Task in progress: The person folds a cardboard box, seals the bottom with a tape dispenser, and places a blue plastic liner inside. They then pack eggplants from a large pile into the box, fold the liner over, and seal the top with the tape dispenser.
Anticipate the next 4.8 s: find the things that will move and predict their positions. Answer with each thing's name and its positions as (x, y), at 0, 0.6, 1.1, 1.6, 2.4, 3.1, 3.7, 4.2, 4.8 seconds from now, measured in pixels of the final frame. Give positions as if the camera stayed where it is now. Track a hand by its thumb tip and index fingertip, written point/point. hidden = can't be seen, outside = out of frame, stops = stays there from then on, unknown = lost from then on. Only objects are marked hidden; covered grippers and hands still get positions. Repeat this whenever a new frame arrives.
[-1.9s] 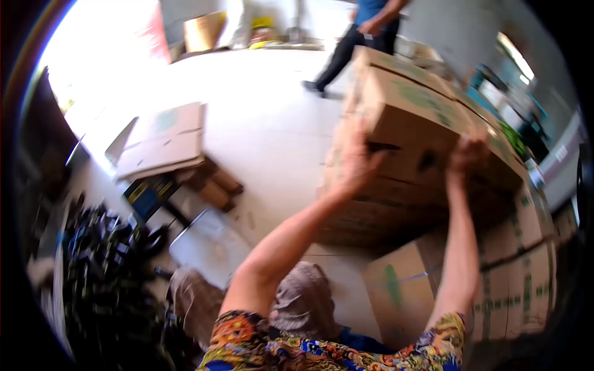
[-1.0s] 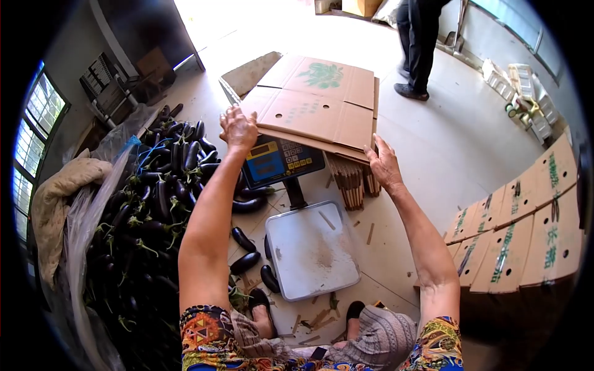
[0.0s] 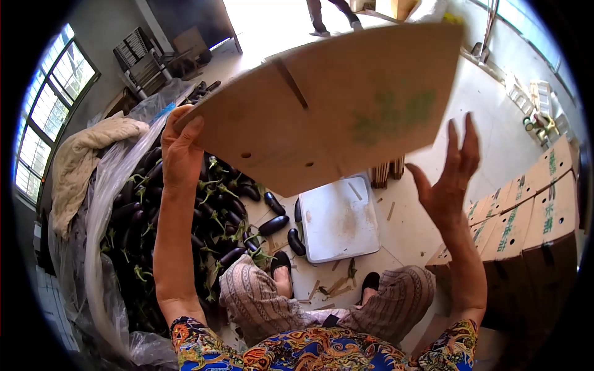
foldable brown cardboard box: (320, 107) (342, 211) (344, 228) (328, 224) (329, 225) (336, 218) (327, 220) (325, 222) (333, 221)
left hand: (195, 118)/(192, 106) (309, 140)/(285, 134) (312, 161)/(302, 141) (287, 200)/(298, 170) (273, 186)/(270, 165) (295, 183)/(290, 174) (277, 174)/(286, 171) (294, 175)/(301, 175) (299, 178)/(300, 174)
right hand: (414, 163)/(453, 122) (365, 243)/(371, 235) (360, 232)/(355, 231) (400, 200)/(396, 204) (321, 225)/(307, 207) (376, 192)/(389, 178) (337, 249)/(349, 214) (330, 250)/(337, 213) (375, 194)/(381, 190)

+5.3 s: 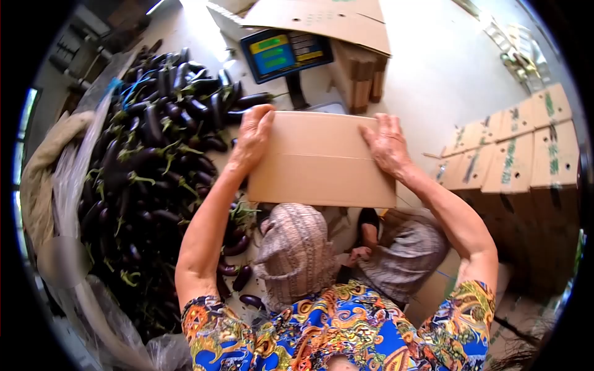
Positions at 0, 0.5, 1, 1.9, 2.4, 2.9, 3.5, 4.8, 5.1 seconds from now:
foldable brown cardboard box: (321, 159) (310, 163) (312, 162) (316, 163) (318, 168) (318, 168) (318, 168) (318, 168) (311, 168)
yellow tape dispenser: (402, 221) (403, 223) (443, 199) (319, 134) (290, 136) (290, 134) (379, 136) (271, 140) (262, 144)
left hand: (267, 113)/(271, 110) (274, 111)/(275, 111) (273, 111)/(276, 111) (257, 112)/(249, 99) (268, 125)/(283, 134) (275, 126)/(284, 136) (265, 120)/(270, 129) (246, 151)/(249, 162) (254, 155)/(257, 163)
right hand: (359, 126)/(373, 114) (398, 223)/(409, 207) (441, 207)/(445, 197) (337, 163)/(344, 123) (319, 160)/(326, 122) (318, 158)/(327, 118) (389, 165)/(402, 129) (306, 162)/(315, 123) (299, 164)/(303, 126)

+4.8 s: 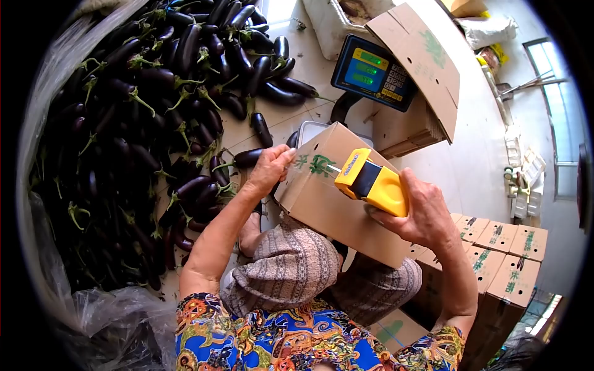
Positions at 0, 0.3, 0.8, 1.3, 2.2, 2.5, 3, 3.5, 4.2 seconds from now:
foldable brown cardboard box: (342, 199) (341, 198) (341, 196) (343, 197) (353, 208) (361, 210) (369, 209) (374, 212) (385, 216)
yellow tape dispenser: (371, 184) (362, 182) (359, 178) (364, 179) (367, 188) (377, 198) (433, 246) (420, 246) (414, 238)
left hand: (294, 149)/(291, 162) (297, 156)/(292, 163) (299, 156)/(295, 157) (317, 137)/(323, 127) (359, 134)/(342, 118) (358, 138)/(343, 118) (356, 142)/(342, 119) (356, 141)/(346, 119) (358, 141)/(352, 121)
right hand: (377, 214)/(401, 184) (371, 213)/(393, 182) (368, 205)/(388, 175) (370, 205)/(389, 177) (377, 213)/(394, 185) (387, 219)/(402, 192) (434, 260)/(450, 241) (416, 256)/(430, 241) (395, 236)/(397, 226)

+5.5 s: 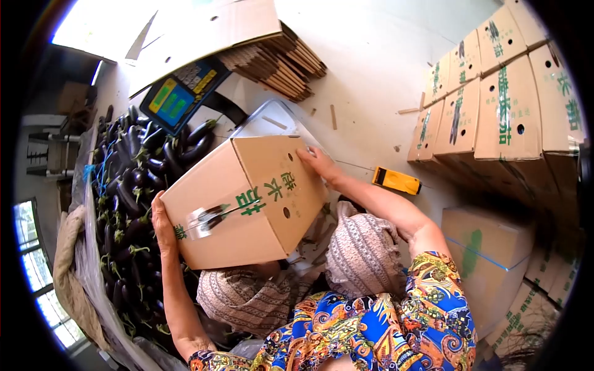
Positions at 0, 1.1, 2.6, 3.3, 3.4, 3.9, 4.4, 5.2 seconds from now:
foldable brown cardboard box: (243, 199) (258, 235) (273, 192) (270, 201) (273, 204) (282, 209) (241, 267) (241, 267)
blue plastic liner bag: hidden hidden (413, 304) (413, 304) (414, 290) (427, 277) (435, 281) (468, 345)
left hand: (156, 200)/(164, 191) (222, 196)/(211, 188) (218, 188)/(197, 177) (262, 209)/(259, 197) (268, 213)/(266, 201) (278, 227)/(275, 213) (285, 249)/(283, 231) (455, 284)/(449, 284)
right hand: (296, 152)/(298, 153) (264, 211)/(259, 174) (425, 267)/(421, 252) (388, 289)/(394, 276) (397, 277)/(400, 270) (415, 254)/(422, 240) (439, 243)/(439, 243) (483, 255)/(487, 248)

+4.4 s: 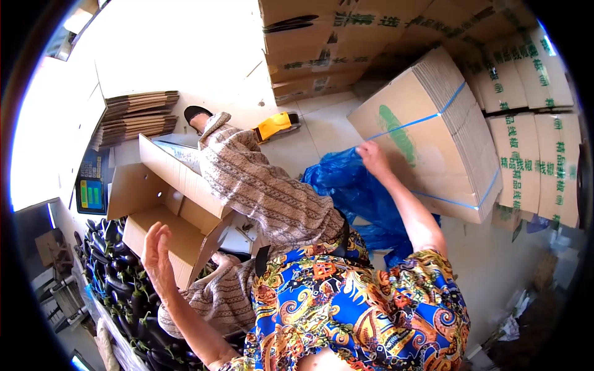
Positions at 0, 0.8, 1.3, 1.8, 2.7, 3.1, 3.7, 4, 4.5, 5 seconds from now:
blue plastic liner bag: (348, 184) (252, 223) (118, 266) (106, 276) (125, 264) (121, 292) (120, 272) (112, 272) (126, 271) (140, 227)
left hand: (163, 235)/(160, 224) (201, 168)/(213, 172) (66, 215)/(70, 208) (84, 240)/(88, 235) (138, 254)/(132, 240) (107, 258)/(115, 248) (118, 249)/(112, 235) (97, 264)/(94, 259) (109, 292)/(114, 291) (97, 246)/(99, 246)
right hand: (358, 148)/(360, 148) (346, 115)/(339, 105) (245, 132)/(246, 131) (108, 199)/(116, 188) (123, 212)/(122, 212) (133, 215)/(135, 197) (110, 224)/(111, 223) (105, 201)/(104, 197) (154, 136)/(164, 134) (146, 114)/(145, 119)

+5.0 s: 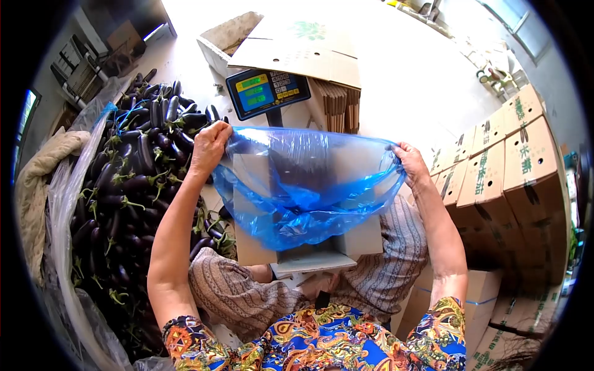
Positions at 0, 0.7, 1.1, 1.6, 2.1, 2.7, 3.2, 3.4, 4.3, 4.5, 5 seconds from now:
foldable brown cardboard box: (306, 211) (306, 211) (306, 211) (306, 211) (306, 211) (306, 211) (303, 209) (311, 219) (326, 204) (329, 204) (333, 195)
blue plastic liner bag: (306, 190) (300, 178) (300, 177) (302, 180) (308, 216) (307, 212) (303, 207) (310, 218) (323, 201) (326, 202) (329, 193)
left hand: (230, 129)/(229, 131) (220, 153)/(221, 152) (267, 194)/(262, 166) (280, 207)/(289, 181) (255, 293)/(263, 289) (232, 241)/(232, 227) (251, 230)/(255, 216) (255, 245)/(263, 228) (216, 236)/(213, 230) (230, 219)/(218, 205) (261, 196)/(245, 179)
right hand: (391, 147)/(387, 148) (392, 169)/(394, 169) (333, 167)/(327, 159) (374, 173)/(383, 181) (393, 257)/(391, 252) (392, 250)/(395, 245) (336, 200)/(350, 178) (346, 209)/(352, 187) (286, 219)/(282, 214) (289, 216)/(285, 211) (295, 220)/(292, 215)

